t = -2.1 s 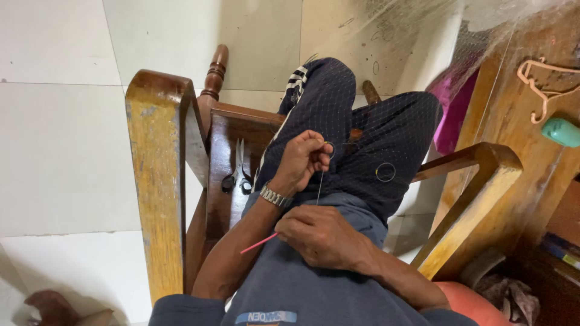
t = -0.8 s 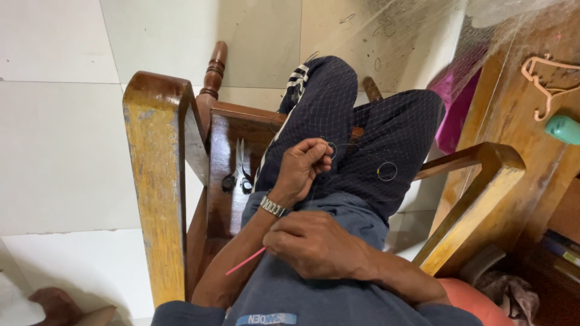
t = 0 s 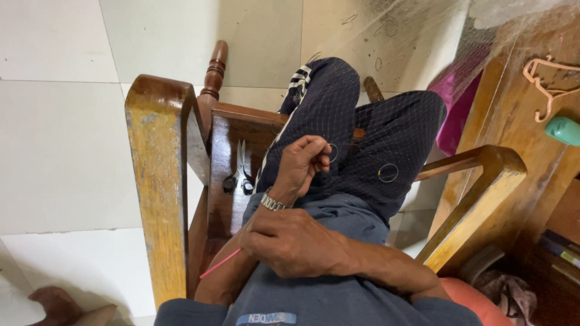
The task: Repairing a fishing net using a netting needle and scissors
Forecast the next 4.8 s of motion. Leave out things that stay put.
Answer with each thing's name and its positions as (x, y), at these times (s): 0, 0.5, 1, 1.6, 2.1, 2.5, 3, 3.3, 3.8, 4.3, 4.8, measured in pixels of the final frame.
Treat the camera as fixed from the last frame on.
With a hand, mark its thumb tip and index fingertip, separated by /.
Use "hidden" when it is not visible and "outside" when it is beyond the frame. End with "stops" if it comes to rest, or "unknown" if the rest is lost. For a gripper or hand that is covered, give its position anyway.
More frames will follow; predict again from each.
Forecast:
pink netting needle: (244, 248) (258, 249) (254, 251) (236, 239) (360, 96) (349, 163) (349, 165) (349, 159) (343, 155) (334, 149) (327, 136)
left hand: (323, 141)/(326, 148) (328, 140)/(330, 143) (324, 150)/(326, 153) (330, 156)/(328, 155) (315, 140)/(315, 145) (318, 140)/(318, 145) (320, 142)/(320, 145) (319, 142)/(319, 145) (322, 144)/(322, 146) (328, 144)/(327, 146) (332, 147)/(331, 149)
right hand: (251, 236)/(253, 244) (261, 242)/(259, 246) (258, 244)/(257, 249) (242, 229)/(245, 237) (358, 97)/(355, 93) (351, 168)/(346, 159) (351, 168)/(345, 160) (353, 163)/(348, 155) (344, 157)/(341, 151) (340, 168)/(338, 150) (341, 157)/(336, 147)

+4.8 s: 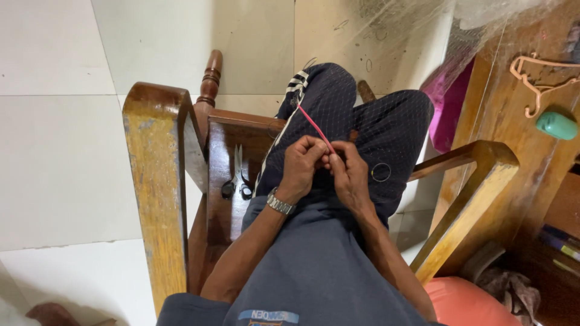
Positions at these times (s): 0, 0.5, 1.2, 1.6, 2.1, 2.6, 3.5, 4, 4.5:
pink netting needle: (321, 135) (319, 137) (236, 213) (230, 235) (225, 243) (205, 210) (219, 217) (370, 138) (375, 132)
translucent fishing net with metal rings: (369, 118) (372, 117) (370, 116) (367, 114) (365, 115) (363, 113) (365, 114) (369, 112) (380, 111)
left hand: (327, 145)/(326, 148) (322, 146)/(322, 150) (315, 143)/(313, 150) (311, 144)/(310, 149) (309, 147)/(308, 151) (316, 160)/(305, 146) (313, 156)/(316, 160) (318, 148)/(322, 153) (314, 147)/(317, 151)
right hand: (335, 154)/(330, 145) (311, 124)/(318, 129) (243, 201)/(234, 207) (236, 234)/(224, 228) (232, 243)/(218, 239) (209, 212)/(207, 213) (222, 218)/(221, 219) (370, 139)/(360, 139) (372, 133)/(362, 136)

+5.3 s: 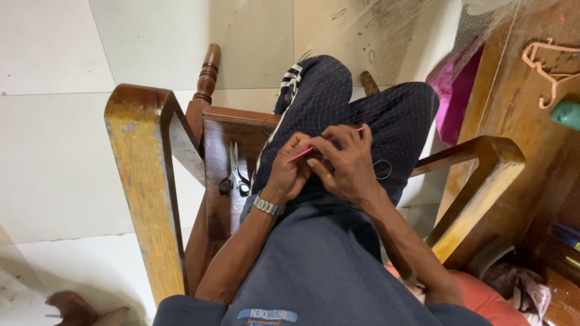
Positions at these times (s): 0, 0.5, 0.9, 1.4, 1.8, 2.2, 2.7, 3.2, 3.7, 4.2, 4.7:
pink netting needle: (324, 145) (278, 204) (261, 206) (271, 205) (264, 215) (259, 226) (229, 200) (293, 72) (241, 245) (238, 241) (220, 234)
translucent fishing net with metal rings: (370, 110) (366, 109) (366, 108) (369, 108) (370, 109) (372, 109) (370, 110) (390, 108) (371, 111) (367, 108) (357, 106)
left hand: (303, 141)/(307, 147) (301, 143)/(307, 146) (309, 151)/(308, 146) (307, 139)/(298, 134) (325, 148)/(308, 135) (326, 136)/(307, 125) (327, 152)/(312, 144) (327, 155)/(314, 145) (324, 147)/(321, 137) (313, 130)/(314, 136) (307, 140)/(307, 135)
right hand: (311, 159)/(310, 140) (269, 213)/(269, 211) (256, 216)/(250, 208) (267, 209)/(259, 207) (259, 216)/(257, 217) (254, 232)/(252, 232) (216, 196)/(219, 204) (290, 65)/(288, 76) (244, 245)/(233, 245) (238, 240)/(240, 244) (220, 232)/(221, 237)

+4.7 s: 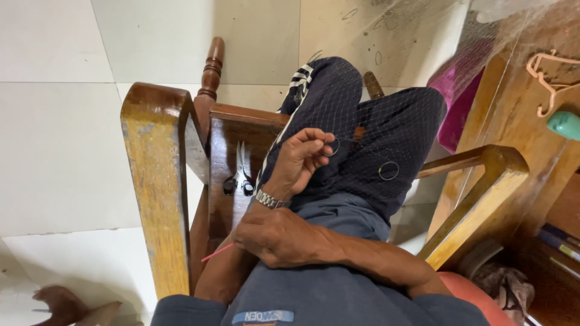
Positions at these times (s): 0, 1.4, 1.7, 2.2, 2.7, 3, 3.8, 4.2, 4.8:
pink netting needle: (241, 241) (237, 245) (233, 245) (243, 246) (232, 247) (205, 228) (300, 37) (247, 42) (361, 126)
translucent fishing net with metal rings: (375, 112) (380, 115) (381, 114) (380, 112) (378, 113) (372, 112) (393, 106) (367, 109) (368, 98)
left hand: (322, 144)/(323, 139) (322, 147)/(311, 145) (321, 148)/(306, 145) (319, 157)/(311, 154) (323, 145)/(327, 146) (316, 157)/(314, 150) (320, 158)/(311, 153) (318, 154)/(311, 154) (314, 143)/(313, 152)
right hand: (241, 239)/(242, 244) (241, 241)/(233, 245) (237, 244)/(226, 246) (248, 247)/(236, 244) (240, 240)/(229, 245) (203, 230)/(199, 232) (292, 10)/(290, 12) (241, 27)/(238, 28) (350, 129)/(341, 128)

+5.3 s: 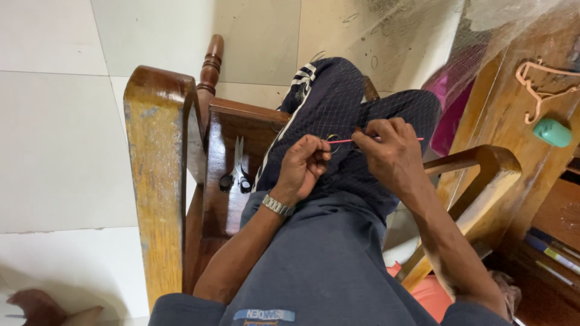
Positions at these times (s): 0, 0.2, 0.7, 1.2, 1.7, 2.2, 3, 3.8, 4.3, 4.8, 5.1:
pink netting needle: (374, 139) (366, 140) (326, 146) (261, 219) (258, 230) (249, 277) (261, 242) (270, 229) (324, 209) (354, 195) (365, 177)
left hand: (315, 139)/(318, 147) (314, 139)/(318, 146) (323, 144)/(322, 146) (314, 142)/(317, 147) (328, 147)/(320, 141) (323, 149)/(309, 144) (326, 143)/(316, 138) (329, 147)/(322, 140) (273, 203)/(276, 196) outside (237, 191)/(228, 180)
right hand: (361, 138)/(354, 138) (356, 140)/(348, 140) (311, 148)/(313, 139) (256, 226)/(251, 224) (254, 240)/(247, 237) (254, 268)/(246, 276) (258, 249)/(256, 241) (267, 234)/(263, 225) (315, 212)/(311, 210) (353, 190)/(348, 187) (360, 175)/(354, 169)

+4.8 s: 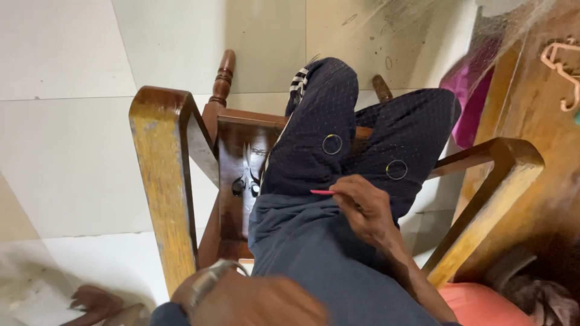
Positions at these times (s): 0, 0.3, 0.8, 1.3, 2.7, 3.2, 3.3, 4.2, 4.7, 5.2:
pink netting needle: (344, 193) (354, 174) (306, 209) (309, 191) (288, 214) (284, 243) (289, 247) (288, 252) (286, 254) (174, 315)
black-handled scissors: (246, 173) (246, 173) (248, 162) (263, 216) (324, 238) (352, 205) (349, 202) (339, 172) (337, 175) (251, 197)
left hand: outside (235, 192)/(225, 181) (253, 170)/(245, 162) (251, 193)/(264, 174) (283, 199)/(290, 193) (293, 224)/(298, 217) (299, 228)/(306, 219) (298, 233)/(306, 226) (300, 235)/(306, 227) (167, 304)/(161, 287)
right hand: (344, 188)/(339, 185) (349, 172)/(342, 167) (309, 209)/(299, 206) (310, 192)/(305, 187) (339, 267)/(312, 223) (363, 217)/(341, 205) (360, 213)/(338, 203) (348, 183)/(327, 171) (339, 187)/(327, 176) (244, 207)/(245, 175)

